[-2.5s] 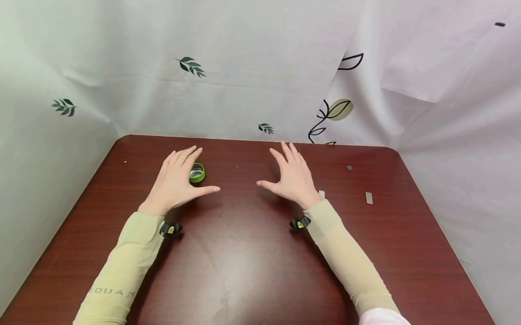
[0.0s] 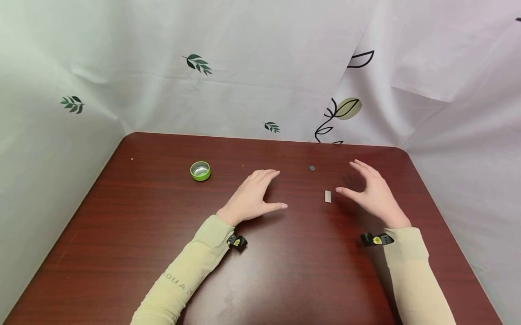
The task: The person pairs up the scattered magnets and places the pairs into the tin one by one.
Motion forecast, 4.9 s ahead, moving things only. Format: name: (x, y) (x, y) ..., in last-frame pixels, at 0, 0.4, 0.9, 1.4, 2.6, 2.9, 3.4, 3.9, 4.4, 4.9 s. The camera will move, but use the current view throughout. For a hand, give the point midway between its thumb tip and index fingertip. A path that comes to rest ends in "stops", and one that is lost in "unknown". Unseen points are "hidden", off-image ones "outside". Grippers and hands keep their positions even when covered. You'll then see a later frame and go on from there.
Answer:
rectangular silver magnet: (377, 199) (377, 199) (377, 199) (377, 199) (377, 199) (377, 198) (375, 198) (370, 197) (369, 197) (361, 196)
left hand: (278, 189) (285, 187) (295, 186) (310, 183) (330, 196) (329, 197) (326, 197) (321, 195) stops
right hand: (341, 176) (365, 173) (383, 175) (385, 179) (377, 194) (376, 198) (372, 200) (367, 200) (366, 200) (359, 199)

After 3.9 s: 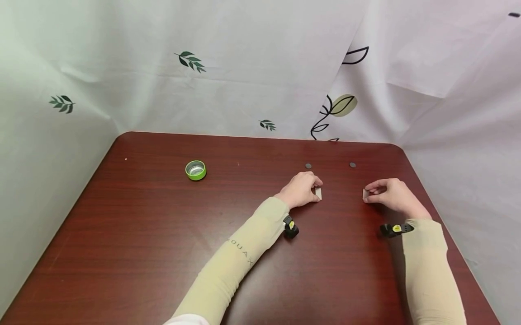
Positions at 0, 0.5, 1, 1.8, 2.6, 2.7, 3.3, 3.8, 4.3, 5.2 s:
rectangular silver magnet: (366, 194) (365, 194) (357, 194) (346, 194) (339, 194) (338, 194) (328, 194) stops
left hand: (318, 193) (318, 194) (317, 195) (317, 195) (317, 194) (317, 195) (317, 194) (317, 194) (309, 191) (289, 184)
right hand: (363, 197) (362, 197) (355, 196) (344, 196) (335, 195) (334, 195) (324, 196) (322, 195) stops

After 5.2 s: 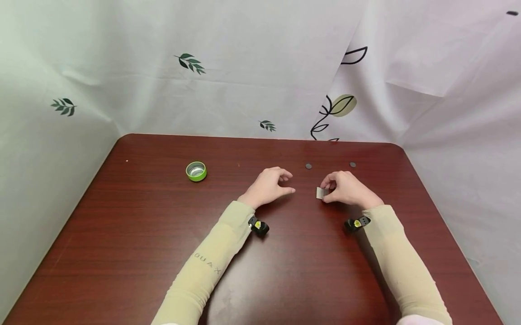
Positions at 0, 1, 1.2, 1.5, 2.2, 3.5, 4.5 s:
small round green tin: (196, 172) (196, 172) (196, 172) (196, 172) hidden (196, 170) (216, 176)
left hand: (289, 184) (264, 180) (257, 180) (249, 176) (218, 164) (191, 167) (215, 174)

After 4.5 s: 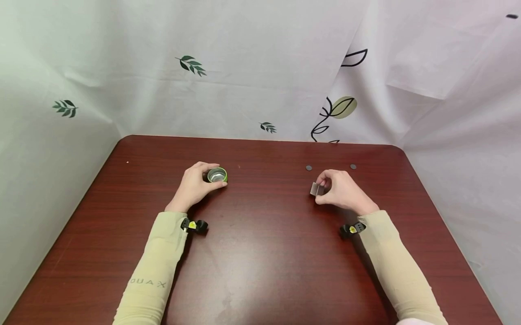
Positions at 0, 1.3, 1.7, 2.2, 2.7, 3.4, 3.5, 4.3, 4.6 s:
small round green tin: (217, 177) (252, 187) (259, 183) (264, 181) stops
rectangular silver magnet: (314, 189) (307, 186) (302, 185) (297, 182) (292, 177) (283, 162) (282, 161) (272, 166) (272, 169)
rectangular silver magnet: (321, 190) (315, 188) (309, 187) (304, 183) (299, 179) (290, 163) (289, 162) (278, 167) (278, 169)
left hand: (216, 175) (252, 188) (256, 185) stops
right hand: (313, 193) (307, 190) (301, 188) (296, 185) (291, 180) (282, 165) (281, 164) (269, 170) (268, 173)

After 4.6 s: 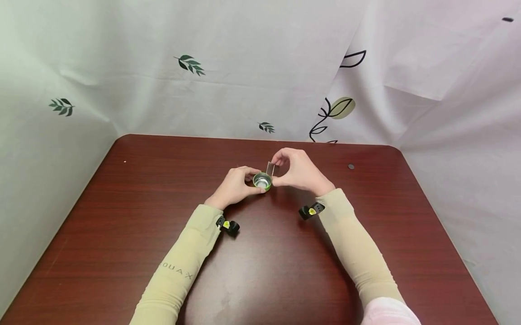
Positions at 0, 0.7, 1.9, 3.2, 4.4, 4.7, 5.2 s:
rectangular silver magnet: (270, 169) (268, 173) (262, 175) (262, 179) stops
rectangular silver magnet: (276, 170) (274, 174) (268, 176) (268, 180) stops
right hand: (266, 174) (263, 177) (258, 179) (256, 182) (266, 177) (263, 178) (264, 173)

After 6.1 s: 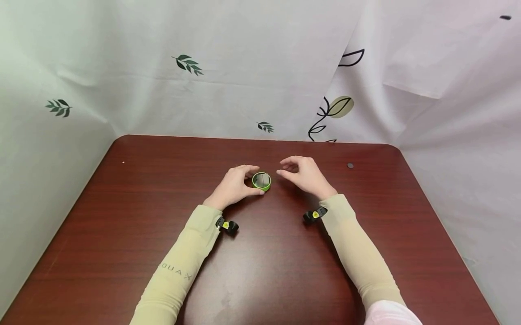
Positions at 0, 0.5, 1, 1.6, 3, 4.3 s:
left hand: (256, 181) (259, 177) (263, 176) (280, 178) (316, 202) (311, 173)
right hand: (274, 169) (282, 170) (289, 170) (305, 171) (338, 176) (351, 166)

